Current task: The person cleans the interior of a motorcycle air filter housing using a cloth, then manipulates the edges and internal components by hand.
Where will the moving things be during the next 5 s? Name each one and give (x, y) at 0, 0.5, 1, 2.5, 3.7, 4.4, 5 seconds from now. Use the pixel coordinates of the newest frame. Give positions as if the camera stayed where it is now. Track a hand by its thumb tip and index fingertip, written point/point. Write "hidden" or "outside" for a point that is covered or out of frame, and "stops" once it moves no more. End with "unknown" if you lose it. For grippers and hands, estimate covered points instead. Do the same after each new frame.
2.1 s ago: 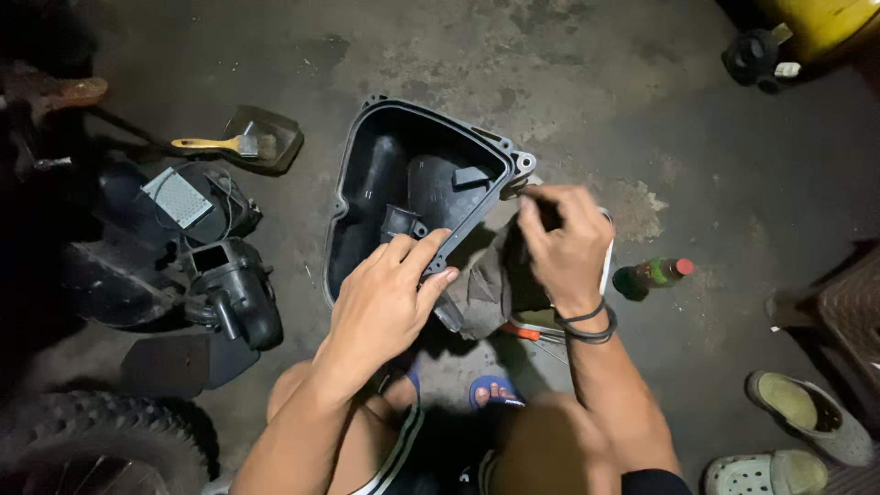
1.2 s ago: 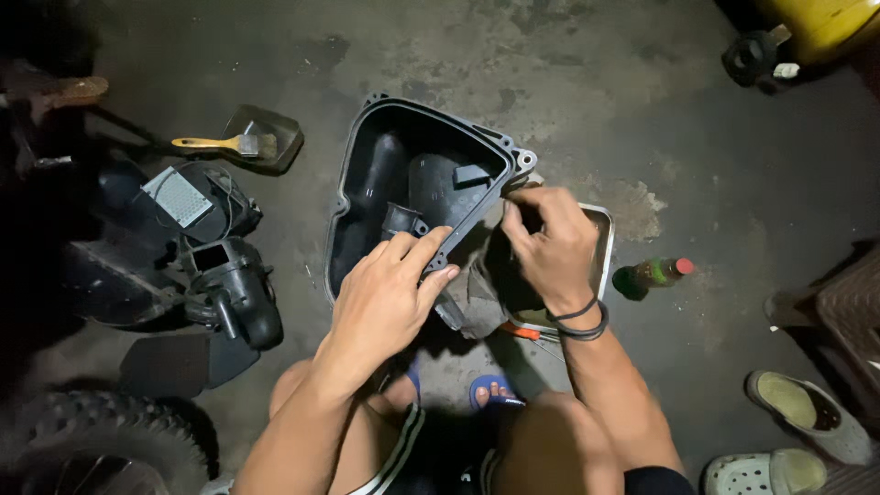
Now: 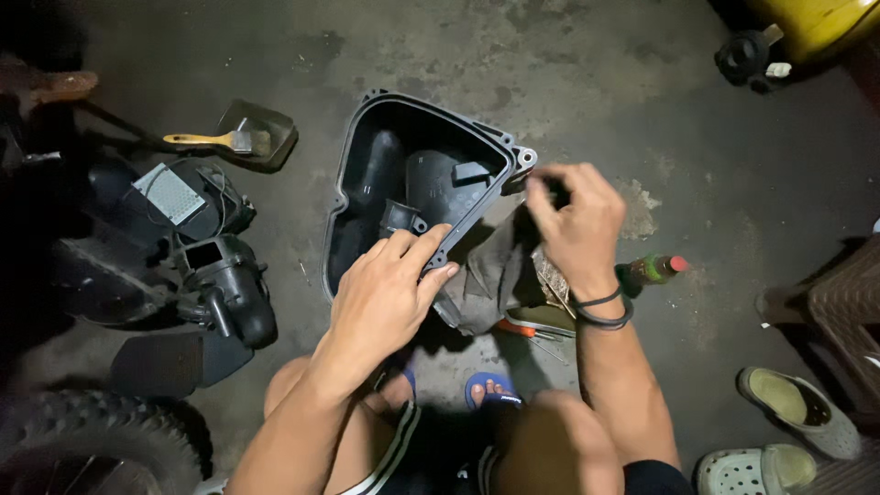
right hand: (533, 182)/(536, 177) (544, 181)/(545, 173) (561, 181)/(559, 177) (541, 186)/(563, 184) (550, 179)/(553, 170) (538, 176)/(545, 177) (542, 182)/(547, 181)

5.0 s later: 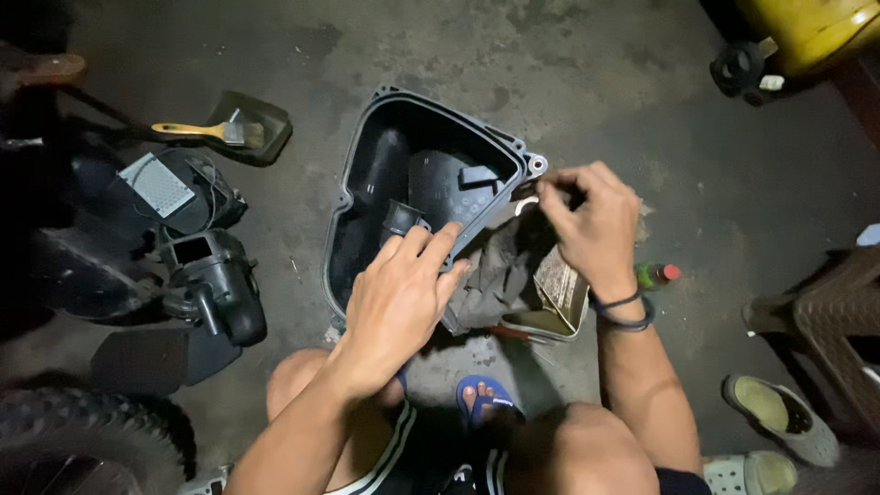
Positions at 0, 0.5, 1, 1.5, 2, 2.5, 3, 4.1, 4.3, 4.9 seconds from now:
black plastic air filter housing: (418, 191) (419, 192) (412, 188) (381, 180) (373, 173) (375, 174) (374, 174) (367, 176) (366, 175) (359, 173)
dark gray cleaning cloth: (500, 264) (494, 269) (489, 275) (485, 237) (477, 231) (477, 233) (470, 235) (472, 207) (461, 191) (440, 174)
left hand: (463, 266)/(457, 231) (466, 266)/(457, 230) (461, 257)/(450, 221) (430, 235)/(413, 199) (422, 229)/(407, 193) (425, 230)/(408, 194) (422, 226)/(408, 194) (414, 218)/(397, 188) (416, 220)/(397, 187) (391, 210)/(377, 183)
right hand: (546, 189)/(551, 188) (531, 187)/(536, 186) (522, 189)/(522, 186) (531, 157)/(533, 152) (498, 131)/(498, 127) (491, 144)/(491, 140) (476, 148)/(476, 145) (466, 167)/(464, 164) (451, 161)/(452, 158) (424, 152)/(423, 146)

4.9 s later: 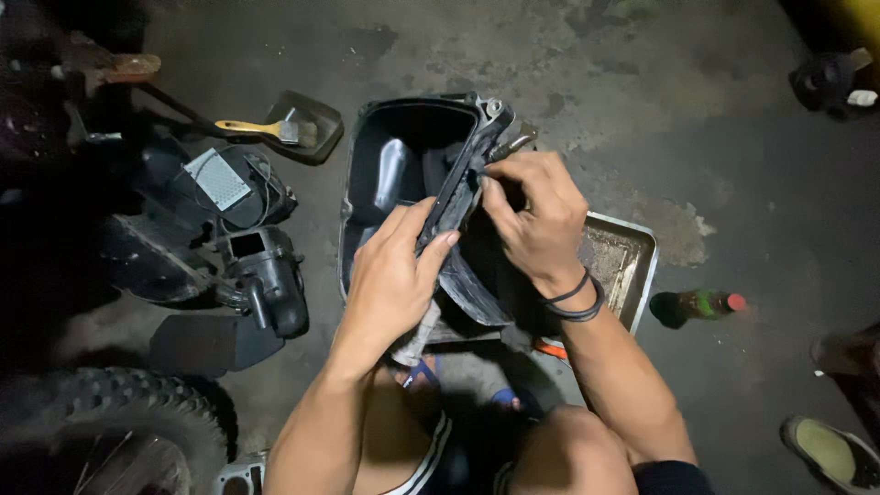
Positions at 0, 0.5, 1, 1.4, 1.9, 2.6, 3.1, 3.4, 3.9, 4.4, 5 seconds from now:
black plastic air filter housing: (422, 193) (460, 246) (451, 260) (472, 260) (484, 263) stops
dark gray cleaning cloth: (505, 197) (530, 191) (491, 209) (517, 206) (540, 197) (543, 195) (543, 198) (536, 203) (545, 197) (533, 204) (526, 217)
left hand: (453, 233)/(438, 202) (466, 263)/(464, 237) (440, 245)/(440, 242) (482, 278)/(479, 246) (490, 282)/(485, 251) (494, 286)/(489, 254) (500, 290)/(493, 259) (498, 287)/(491, 257) (498, 289)/(491, 256) (495, 283)/(489, 249) (487, 282)/(483, 251)
right hand: (489, 173)/(490, 168) (518, 170)/(513, 160) (475, 196)/(476, 188) (507, 193)/(505, 188) (529, 183)/(531, 173) (526, 179)/(527, 174) (527, 184)/(531, 177) (521, 191)/(518, 178) (530, 185)/(528, 174) (532, 194)/(519, 184) (502, 207)/(512, 189)

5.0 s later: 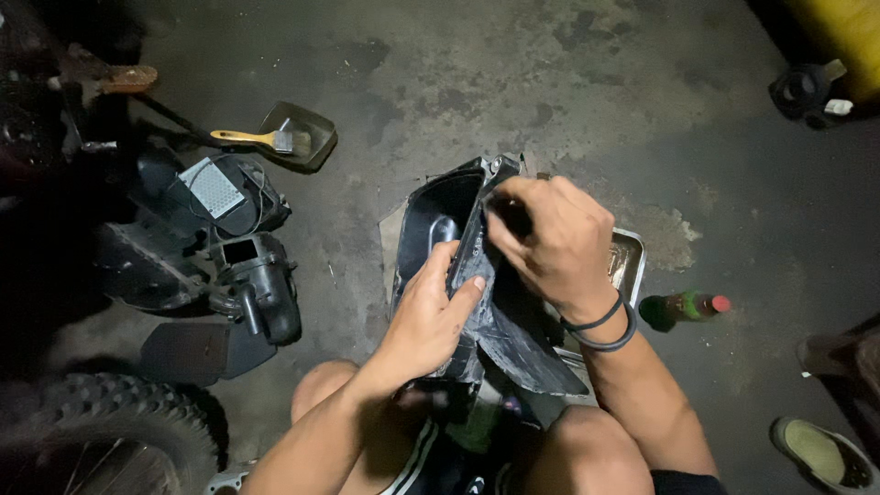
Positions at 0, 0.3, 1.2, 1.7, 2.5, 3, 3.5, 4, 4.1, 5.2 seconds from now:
black plastic air filter housing: (474, 261) (472, 261) (471, 262) (475, 258) (468, 259) (470, 261) (471, 262) (473, 263) (471, 263) (432, 284)
dark gray cleaning cloth: (510, 216) (508, 219) (500, 215) (524, 203) (499, 213) (494, 220) (498, 213) (538, 201) (570, 193) (460, 242)
left hand: (473, 280)/(470, 250) (472, 282)/(468, 252) (470, 277)/(462, 247) (465, 272)/(464, 248) (463, 271)/(459, 243) (462, 272)/(455, 241) (466, 276)/(460, 239) (461, 275)/(463, 249) (458, 273)/(457, 250) (407, 240)/(418, 246)
right hand: (486, 207)/(496, 190) (485, 211)/(496, 199) (492, 208)/(484, 187) (510, 193)/(512, 177) (490, 218)/(497, 195) (482, 218)/(489, 198) (489, 208)/(490, 193) (510, 194)/(513, 182) (534, 185)/(546, 176) (448, 233)/(444, 227)

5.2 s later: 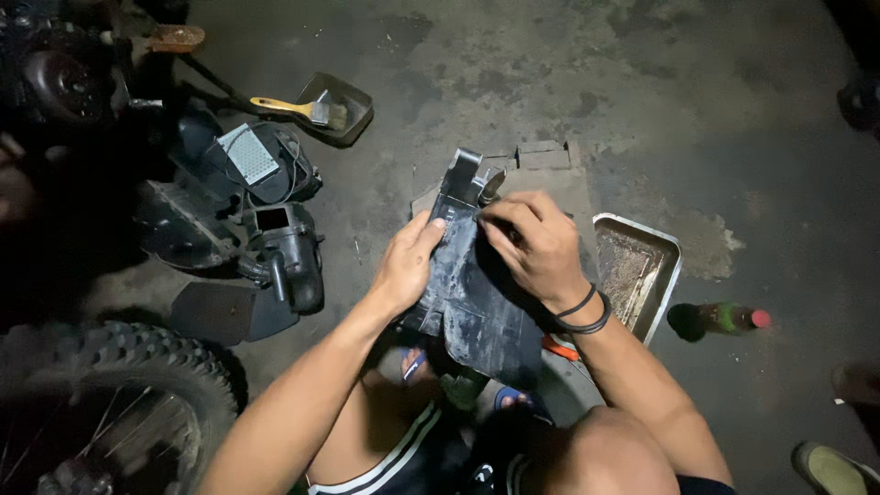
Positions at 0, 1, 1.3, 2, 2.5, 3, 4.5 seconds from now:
dark gray cleaning cloth: (500, 228) (477, 270) (489, 229) (468, 251) (460, 253) (453, 252) (477, 188)
left hand: (444, 221)/(454, 229) (443, 225)/(452, 231) (440, 212)/(441, 208) (438, 204)/(452, 208) (444, 201)/(455, 202) (439, 199)/(453, 199) (437, 286)/(432, 247)
right hand: (489, 218)/(485, 211) (469, 262)/(467, 256) (485, 230)/(488, 214) (475, 241)/(479, 238) (469, 238)/(470, 236) (457, 241)/(459, 234) (473, 187)/(479, 173)

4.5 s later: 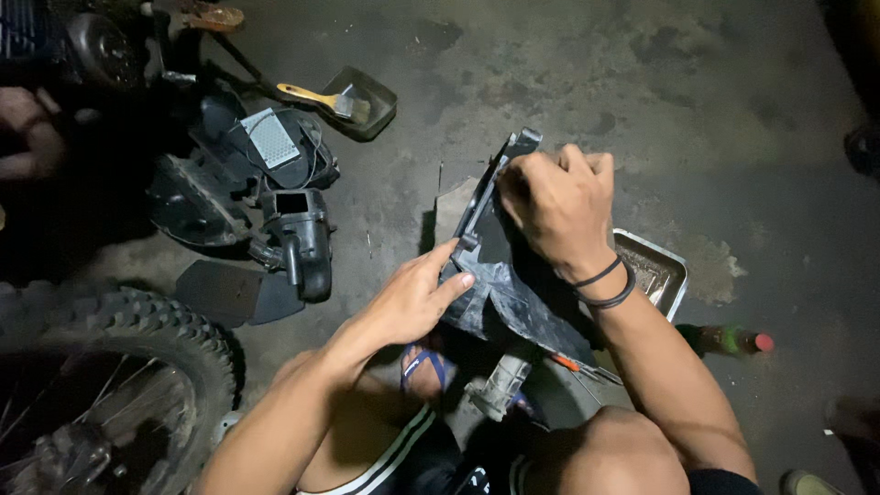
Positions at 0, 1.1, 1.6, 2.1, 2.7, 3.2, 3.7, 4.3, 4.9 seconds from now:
black plastic air filter housing: (495, 254) (497, 265) (505, 251) (509, 242) (531, 233) (531, 239) (524, 233) stops
dark gray cleaning cloth: (513, 186) (503, 225) (514, 185) (525, 227) (553, 171) (565, 187) (545, 257) (543, 260) (525, 281)
left hand: (467, 277)/(462, 240) (476, 273)/(462, 239) (482, 278)/(474, 243) (489, 252)/(484, 228) (499, 260)/(486, 233) (509, 268)/(494, 235) (500, 262)/(488, 233) stops
right hand: (508, 185)/(517, 171) (486, 232)/(495, 214) (510, 193)/(523, 174) (522, 231)/(515, 211) (548, 166)/(546, 152) (561, 177)/(563, 162) (538, 253)/(536, 248) (537, 250)/(532, 238) (523, 277)/(519, 270)

